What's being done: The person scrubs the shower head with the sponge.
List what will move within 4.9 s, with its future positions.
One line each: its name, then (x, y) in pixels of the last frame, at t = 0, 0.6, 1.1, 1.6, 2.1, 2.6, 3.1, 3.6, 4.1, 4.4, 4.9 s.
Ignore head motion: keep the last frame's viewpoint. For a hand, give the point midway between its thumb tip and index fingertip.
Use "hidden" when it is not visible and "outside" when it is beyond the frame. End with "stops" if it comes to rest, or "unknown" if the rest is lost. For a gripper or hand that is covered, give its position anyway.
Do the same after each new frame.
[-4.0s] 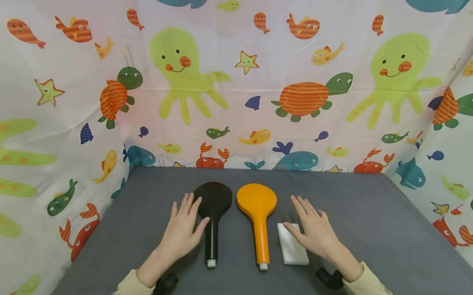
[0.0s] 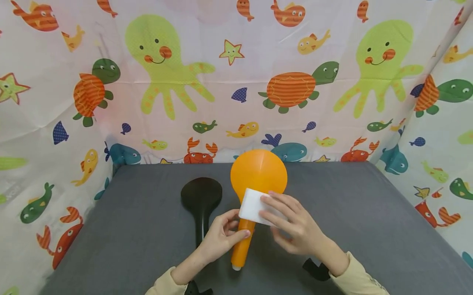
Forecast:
orange shower head: (253, 187) (252, 185) (249, 203) (252, 204) (251, 203) (247, 195) (253, 195) (255, 200) (252, 195) (247, 198) (244, 198)
white sponge: (256, 207) (254, 208) (263, 189) (289, 168) (287, 168) (281, 188) (297, 165) (297, 167) (297, 170) (275, 177) (264, 181)
left hand: (254, 222) (253, 220) (251, 220) (250, 225) (249, 223) (249, 218) (246, 216) (241, 215) (234, 206) stops
right hand: (272, 210) (267, 215) (269, 202) (287, 186) (289, 178) (286, 193) (300, 171) (302, 168) (299, 172) (284, 185) (268, 194)

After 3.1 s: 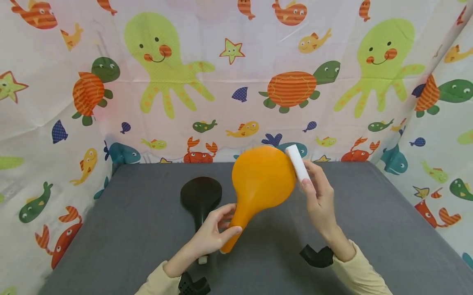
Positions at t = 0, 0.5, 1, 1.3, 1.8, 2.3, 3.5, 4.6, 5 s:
orange shower head: (253, 195) (255, 200) (253, 195) (248, 198) (244, 198) (244, 198) (249, 189) (255, 207) (253, 214)
white sponge: (298, 166) (298, 167) (298, 170) (277, 177) (265, 181) (266, 182) (294, 172) (284, 167) (254, 192)
left hand: (246, 216) (241, 215) (234, 206) (232, 204) (231, 204) (229, 205) (236, 205) (251, 218) (253, 220)
right hand: (301, 171) (303, 169) (300, 172) (285, 185) (269, 194) (264, 195) (292, 177) (279, 182) (261, 198)

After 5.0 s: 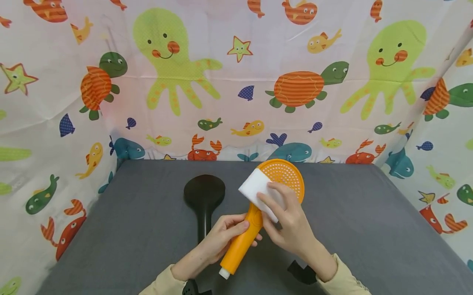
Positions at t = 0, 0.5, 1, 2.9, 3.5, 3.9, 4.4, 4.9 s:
orange shower head: (257, 214) (259, 209) (257, 204) (253, 178) (251, 194) (250, 193) (251, 180) (237, 192)
white sponge: (259, 192) (269, 186) (288, 180) hidden (246, 230) (251, 223) (255, 202) (223, 270)
left hand: (257, 220) (256, 218) (253, 213) (249, 214) (250, 212) (250, 210) (250, 209) (243, 202)
right hand: (267, 198) (273, 196) (286, 190) unknown

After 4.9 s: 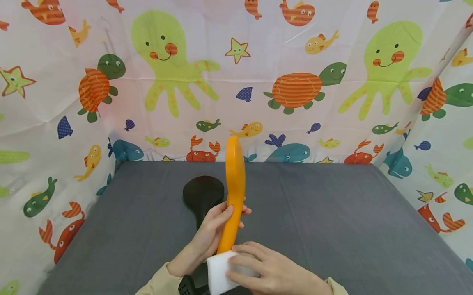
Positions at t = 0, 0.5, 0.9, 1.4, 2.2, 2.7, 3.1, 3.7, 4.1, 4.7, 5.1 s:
orange shower head: (236, 193) (242, 184) (239, 191) (238, 192) (237, 189) (246, 182) (240, 191) (236, 190) (242, 180) (242, 197) (240, 196)
white sponge: (222, 271) (253, 198) (224, 268) (234, 235) (229, 257) (246, 209) (233, 248) (231, 261) (249, 204) (264, 198) (244, 251)
left hand: (242, 203) (248, 215) (242, 207) (243, 208) (240, 203) (245, 207) (242, 203) (238, 201) (242, 206) (243, 210) (239, 204)
right hand: (237, 274) (255, 216) (239, 267) (245, 245) (242, 259) (252, 225) (245, 253) (246, 257) (254, 219) (265, 211) (252, 253)

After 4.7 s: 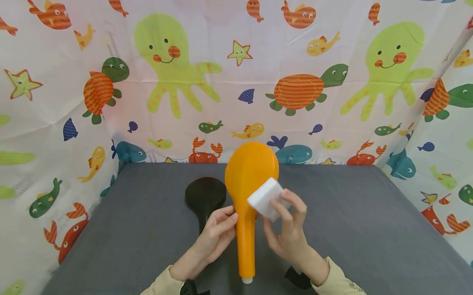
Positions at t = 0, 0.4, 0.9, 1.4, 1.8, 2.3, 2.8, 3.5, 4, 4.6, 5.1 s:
orange shower head: (245, 198) (242, 197) (245, 198) (246, 200) (252, 202) (254, 211) (256, 214) stops
black shower head: (205, 208) (205, 208) (205, 208) (205, 208) (205, 208) (205, 208) (205, 208) (205, 208) (203, 211) (203, 206) (223, 190)
white sponge: (266, 199) (246, 252) (260, 210) (254, 267) (290, 219) (287, 234) (285, 236) (284, 239) (283, 237) (284, 229) (243, 201)
left hand: (245, 211) (242, 205) (245, 211) (247, 208) (252, 210) (256, 216) (259, 219) (207, 205) (206, 218) (212, 214) (229, 217)
right hand: (268, 212) (255, 254) (262, 222) (265, 267) (291, 215) (285, 232) (282, 237) (286, 229) (281, 234) (284, 228) (247, 212)

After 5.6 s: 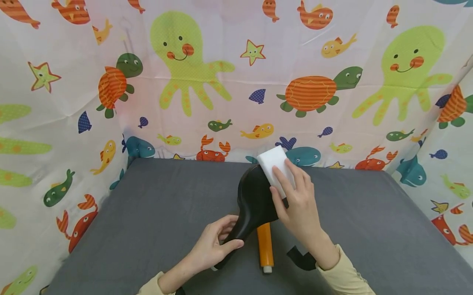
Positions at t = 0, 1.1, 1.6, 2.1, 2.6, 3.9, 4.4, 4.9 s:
black shower head: (252, 212) (250, 209) (244, 204) (246, 183) (243, 182) (240, 203) (251, 208) (245, 202)
white sponge: (276, 169) (273, 164) (262, 179) (245, 208) (246, 206) (267, 192) (294, 175) (292, 181)
left hand: (246, 228) (243, 225) (240, 220) (239, 217) (239, 218) (239, 224) (240, 222) (236, 215)
right hand: (268, 184) (268, 180) (267, 195) (257, 216) (256, 218) (273, 204) (296, 179) (296, 184)

